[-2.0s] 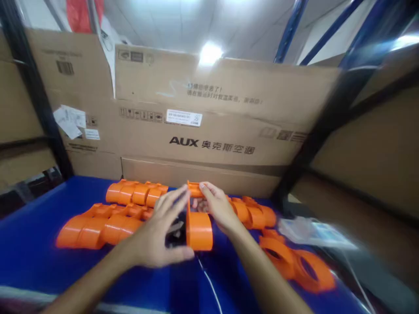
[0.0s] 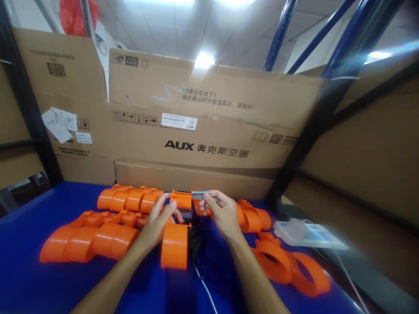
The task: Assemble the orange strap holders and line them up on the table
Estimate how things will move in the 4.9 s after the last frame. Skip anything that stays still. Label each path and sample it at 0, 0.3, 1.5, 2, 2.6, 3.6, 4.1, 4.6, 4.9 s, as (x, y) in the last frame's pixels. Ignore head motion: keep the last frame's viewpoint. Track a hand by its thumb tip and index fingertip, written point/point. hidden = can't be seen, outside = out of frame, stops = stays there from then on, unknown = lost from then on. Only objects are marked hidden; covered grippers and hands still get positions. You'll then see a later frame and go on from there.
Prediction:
orange plastic ring holder: (175, 235) (170, 233) (176, 241) (175, 239) (174, 231) (167, 233) (161, 229) (156, 225) (169, 228)
small metal blade: (200, 194) (200, 193) (204, 195) (202, 196) (189, 190) (177, 190) (171, 188) (166, 185) (171, 188)
left hand: (176, 201)/(176, 199) (171, 197)/(173, 198) (176, 202)/(180, 201) (175, 201)/(176, 199) (171, 197)/(173, 199) (167, 193)/(168, 211) unknown
right hand: (205, 194)/(204, 197) (206, 196)/(201, 197) (210, 197)/(207, 200) (207, 198)/(203, 201) (205, 196)/(201, 188) (196, 203)/(190, 193) (172, 210)/(168, 206) (171, 204)/(169, 197) (188, 184)/(187, 177)

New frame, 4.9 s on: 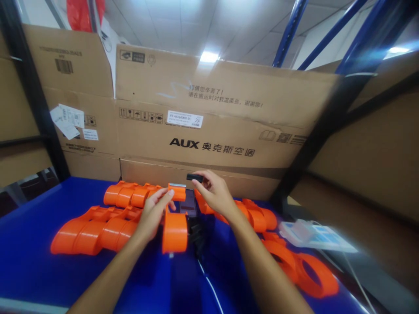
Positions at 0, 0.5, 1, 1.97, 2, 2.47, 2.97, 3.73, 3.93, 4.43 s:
orange plastic ring holder: (175, 225) (183, 233) (183, 235) (165, 223) (165, 223) (165, 223) (169, 228) (167, 228) (167, 228) (171, 229)
small metal blade: (177, 186) (181, 190) (176, 187) (166, 182) (166, 182) (166, 182) (172, 185) (171, 184) (170, 183) (173, 186)
black roller: (194, 177) (192, 192) (186, 197) (166, 186) (166, 186) (167, 187) (172, 190) (171, 189) (170, 189) (173, 191)
left hand: (172, 191)/(174, 196) (183, 203)/(183, 193) (185, 206)/(185, 197) (165, 194)/(162, 200) (165, 194)/(162, 200) (166, 194)/(163, 199) (171, 195)/(169, 199) (170, 195)/(168, 197) (170, 195)/(168, 199) (173, 196)/(171, 200)
right hand: (194, 182)/(192, 176) (196, 197)/(194, 188) (192, 202)/(187, 194) (178, 234)/(185, 226) (178, 233)/(185, 226) (182, 214)/(184, 212) (184, 217)/(178, 218) unknown

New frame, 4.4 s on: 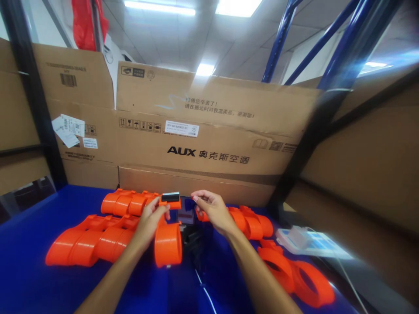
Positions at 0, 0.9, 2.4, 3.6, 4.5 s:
orange plastic ring holder: (168, 237) (175, 240) (175, 253) (166, 234) (173, 246)
black roller: (171, 198) (176, 201) (186, 200) hidden hidden
small blue plastic clip: (195, 203) (189, 203) (191, 207) (158, 195) (168, 201)
left hand: (170, 204)/(169, 208) (178, 206)/(178, 203) (184, 212)/(183, 198) (158, 191)/(174, 199) (165, 195)/(185, 201)
right hand: (194, 196)/(192, 196) (190, 208)/(191, 206) (199, 203)/(194, 197) (193, 230)/(192, 225) (197, 208)/(202, 206)

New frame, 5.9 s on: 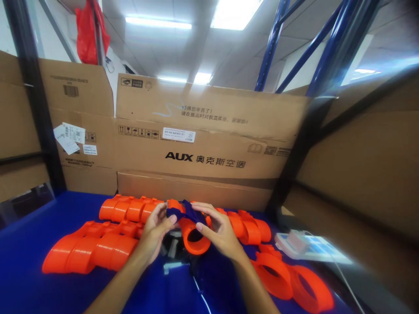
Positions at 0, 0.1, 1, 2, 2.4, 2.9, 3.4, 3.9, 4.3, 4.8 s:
orange plastic ring holder: (190, 229) (189, 229) (173, 213) (167, 209) (191, 216) (187, 218) (176, 209) (172, 215) (173, 214) (166, 205)
small blue plastic clip: (174, 214) (173, 214) hidden hidden (193, 183) (184, 190) hidden hidden hidden hidden
blue plastic side cover: (195, 214) (194, 214) (190, 220) (186, 216) (202, 197) (192, 204) (179, 205) (175, 214) hidden hidden
left hand: (176, 215)/(172, 203) (176, 215)/(172, 202) (176, 218)/(169, 199) (170, 212)/(168, 196) (186, 229)/(183, 202) (177, 210)/(178, 201) (172, 221)/(173, 198) (167, 226)/(173, 203) (168, 225)/(177, 199) (148, 219)/(164, 198)
right hand: (197, 223)/(193, 205) (197, 223)/(192, 206) (189, 230)/(191, 204) (189, 228)/(193, 202) (205, 207)/(199, 222) (199, 208)/(195, 226) (206, 205)/(198, 208) (211, 203)/(202, 206) stops

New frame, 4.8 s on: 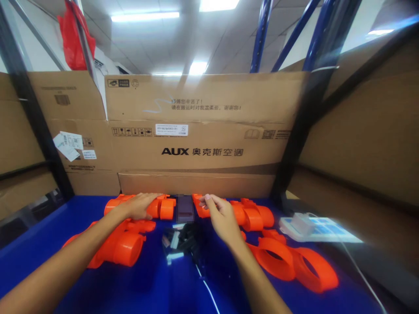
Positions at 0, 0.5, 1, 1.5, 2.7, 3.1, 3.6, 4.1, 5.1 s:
orange plastic ring holder: (153, 207) (164, 195) (188, 223) hidden (171, 235) (171, 235) (173, 236) (174, 233) (166, 225)
small metal blade: hidden hidden hidden hidden (194, 193) (194, 195) (191, 197) (187, 195) (169, 189)
left hand: (150, 215)/(164, 194) (158, 211)/(172, 184) (184, 207)/(189, 191) unknown
right hand: (206, 194)/(199, 198) (205, 193)/(201, 189) (206, 192)/(204, 196) (173, 234)/(175, 224) (201, 194)/(200, 194) (201, 194)/(199, 196) (196, 198)/(193, 197) (199, 199)/(196, 198) (188, 246)/(183, 241)

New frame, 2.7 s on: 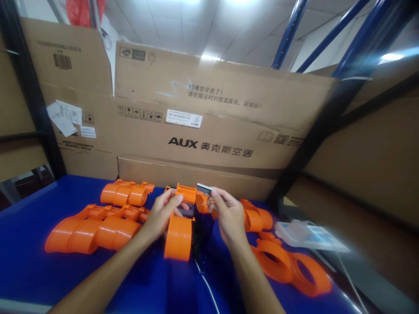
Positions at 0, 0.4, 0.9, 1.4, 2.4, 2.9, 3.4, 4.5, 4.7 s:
orange plastic ring holder: (179, 229) (179, 230) (180, 230) (181, 227) (172, 218) (180, 224) (189, 236) (177, 226) (177, 227)
small metal blade: (204, 188) (204, 191) (200, 192) (195, 190) (177, 181) (183, 185) (187, 190) (183, 186) (183, 186)
black roller: hidden hidden hidden hidden hidden (204, 201) (196, 199) (183, 190) (183, 190)
left hand: (182, 195)/(183, 197) (182, 195)/(183, 199) (183, 196)/(185, 200) (182, 195)/(184, 196) (173, 187)/(170, 197) (179, 193)/(179, 197) (193, 209)/(193, 202) (180, 197)/(180, 197) (181, 197)/(180, 197)
right hand: (212, 190)/(209, 190) (213, 190)/(208, 192) (207, 194)/(202, 192) (209, 195)/(204, 194) (190, 240)/(185, 235) (202, 204)/(198, 198) (204, 202)/(199, 195) (204, 217)/(202, 213) (201, 219)/(200, 213)

